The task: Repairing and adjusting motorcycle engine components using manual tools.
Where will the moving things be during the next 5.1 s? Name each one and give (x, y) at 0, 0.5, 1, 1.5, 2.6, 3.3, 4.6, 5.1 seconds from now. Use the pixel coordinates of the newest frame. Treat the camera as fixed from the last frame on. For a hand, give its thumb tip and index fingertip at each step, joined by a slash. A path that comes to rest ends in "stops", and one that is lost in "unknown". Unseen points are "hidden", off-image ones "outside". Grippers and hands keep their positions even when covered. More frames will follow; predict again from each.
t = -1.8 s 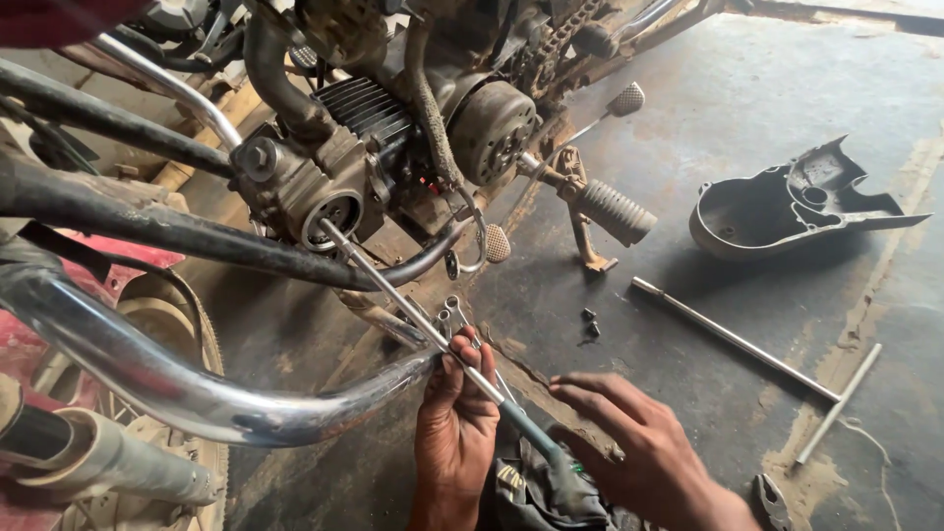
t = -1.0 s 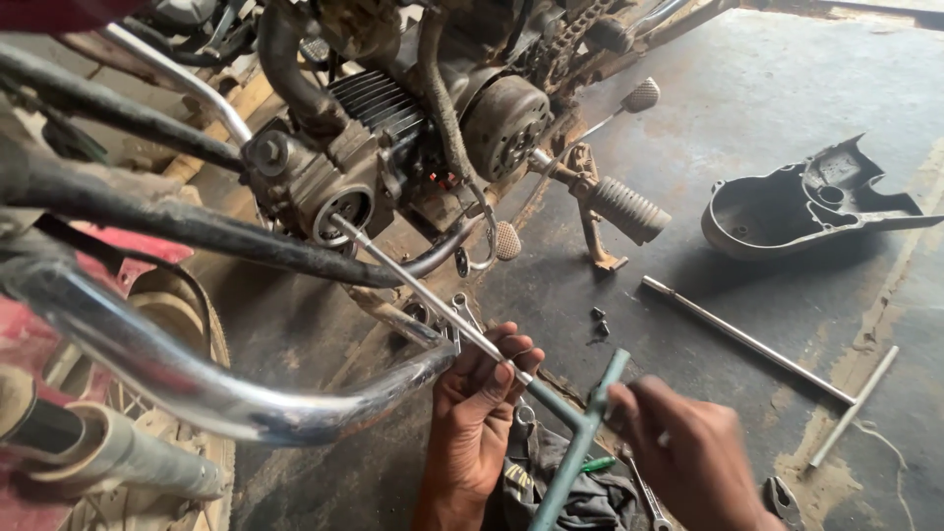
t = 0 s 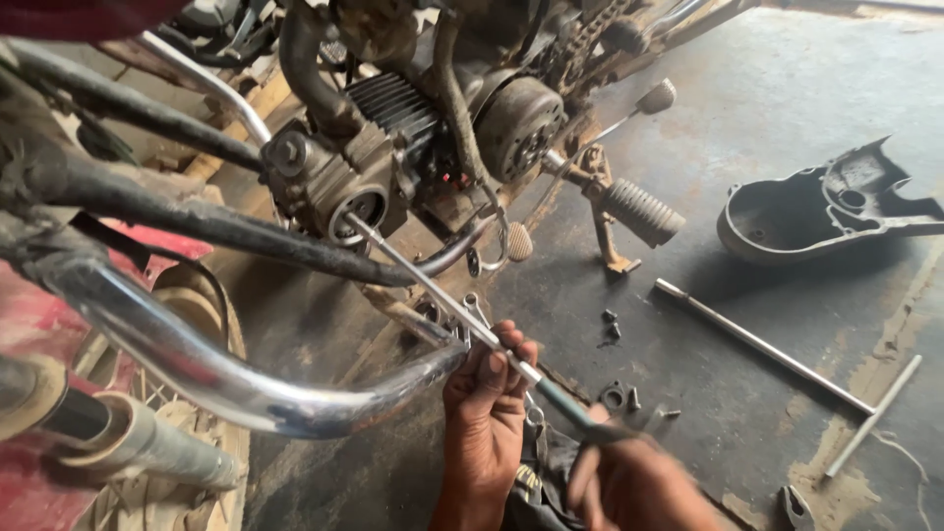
right hand: (613, 422)/(588, 461) (629, 434)/(605, 442) (619, 441)/(600, 455) (608, 455)/(620, 415) (597, 467)/(559, 422) (597, 475)/(553, 430) (603, 455)/(608, 405) (638, 415)/(582, 428)

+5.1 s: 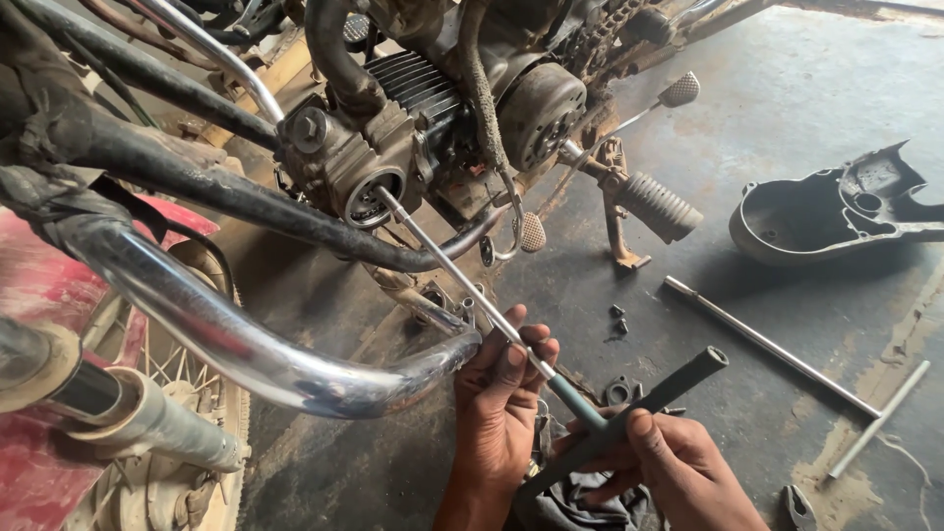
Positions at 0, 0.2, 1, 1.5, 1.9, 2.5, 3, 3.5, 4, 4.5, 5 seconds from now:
green-handled T socket wrench: (507, 327) (507, 327) (492, 330) (503, 328) (505, 334) (511, 327) (505, 330) (504, 331) (496, 336) (488, 335) (472, 328)
left hand: (517, 351)/(518, 315) (513, 349)/(542, 331) (499, 350)/(527, 336) (508, 346)/(534, 338) (512, 351)/(535, 333) (530, 353)/(548, 343) (531, 361)/(542, 341) (523, 357)/(537, 336) (508, 362)/(530, 330) (505, 358)/(539, 347) (499, 355)/(537, 360)
right hand: (644, 408)/(586, 420) (646, 405)/(584, 430) (580, 446)/(557, 402) (577, 452)/(567, 405) (595, 450)/(560, 417) (599, 439)/(570, 408) (580, 423)/(581, 392) (590, 426)/(564, 395) (579, 431)/(549, 406) (578, 450)/(535, 418) (645, 253)/(637, 261)

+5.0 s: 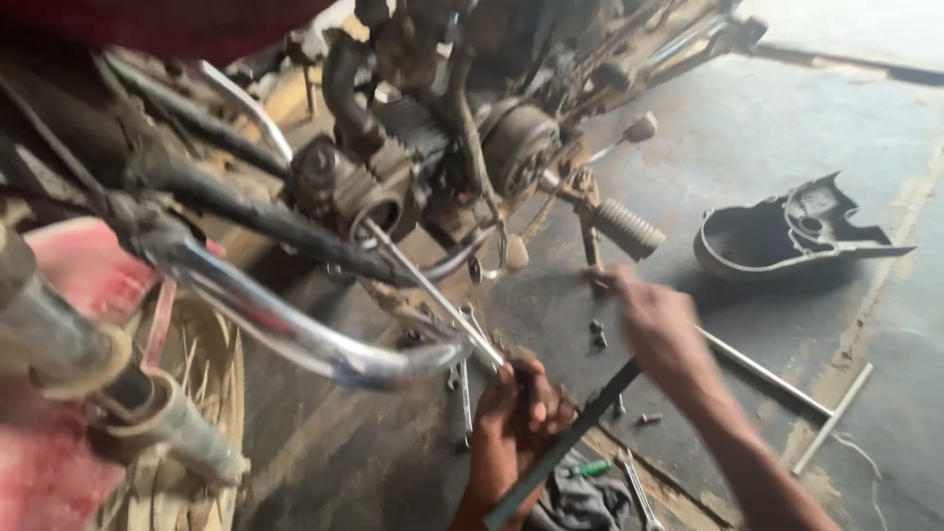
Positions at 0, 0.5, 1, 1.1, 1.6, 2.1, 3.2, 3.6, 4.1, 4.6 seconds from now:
green-handled T socket wrench: (478, 339) (480, 357) (503, 371) (501, 370) (503, 364) (505, 329) (678, 507) (722, 504) (727, 515) (712, 511)
left hand: (502, 364)/(537, 367) (500, 365)/(534, 369) (499, 386)/(541, 389) (491, 378)/(534, 384) (492, 374)/(526, 384) (497, 341)/(539, 363) (674, 498)/(684, 505) (639, 506)/(640, 501) (607, 528)/(582, 511) (606, 514)/(579, 520)
right hand: (629, 272)/(622, 280) (610, 283)/(574, 304) (662, 336)/(621, 355) (654, 330)/(610, 347) (639, 337)/(590, 358) (665, 296)/(631, 308) (692, 469)/(684, 457) (689, 460)/(684, 453) (703, 472)/(701, 459) (703, 454)/(705, 455)

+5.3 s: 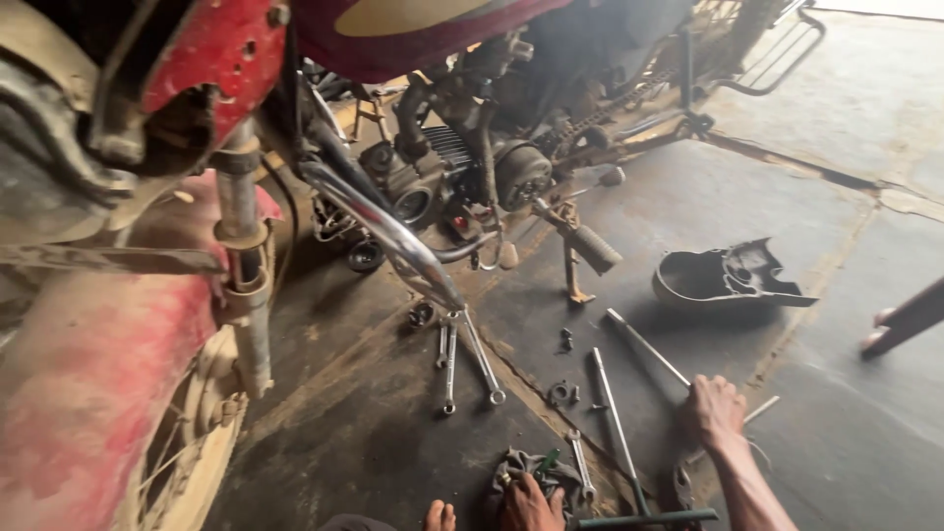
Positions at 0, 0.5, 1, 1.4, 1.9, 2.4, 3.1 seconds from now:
silver T socket wrench: (671, 369) (589, 357) (517, 291) (518, 274) (522, 277) (526, 278) (517, 276)
left hand: (536, 473)/(505, 466) (530, 417)/(528, 420) (512, 283)/(514, 266) (512, 265)/(515, 252) (513, 267)/(510, 245) (513, 269)/(511, 254) (590, 322)/(588, 323)
right hand: (693, 393)/(696, 389) (608, 383)/(592, 380) (551, 376)/(529, 331) (552, 339)/(542, 300) (553, 348)/(539, 298) (549, 327)/(556, 288) (580, 336)/(565, 328)

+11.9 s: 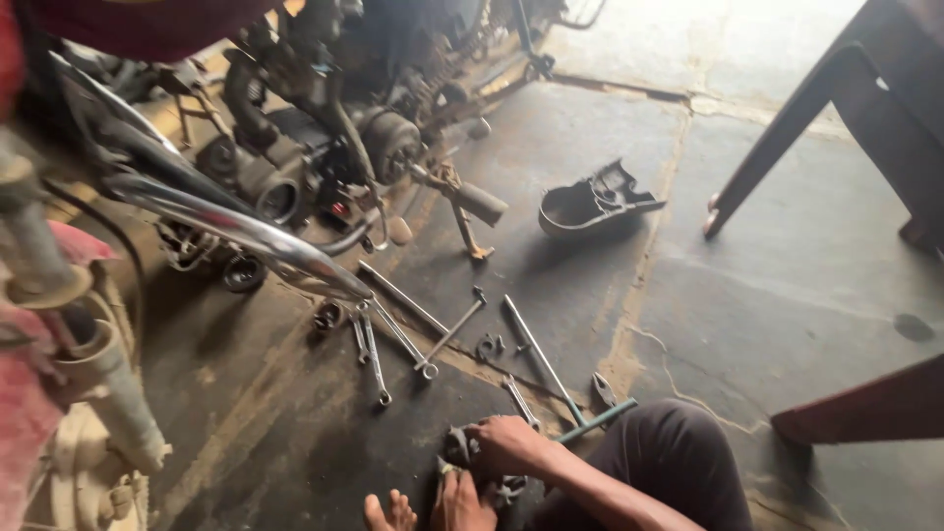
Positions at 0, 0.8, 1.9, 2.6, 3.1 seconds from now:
small metal ring plate: (485, 348) hidden (470, 451) (457, 438) (463, 439)
dark grey rag: (478, 466) (477, 484) (500, 498) stops
left hand: (493, 491)/(469, 469) (487, 493)/(468, 469) (467, 448)/(468, 448) (453, 435)/(451, 430) (443, 438)/(454, 435)
right hand: (481, 456)/(473, 434) (487, 371)/(481, 337) (479, 439)/(475, 436) (473, 427)/(463, 427) (474, 437)/(463, 430)

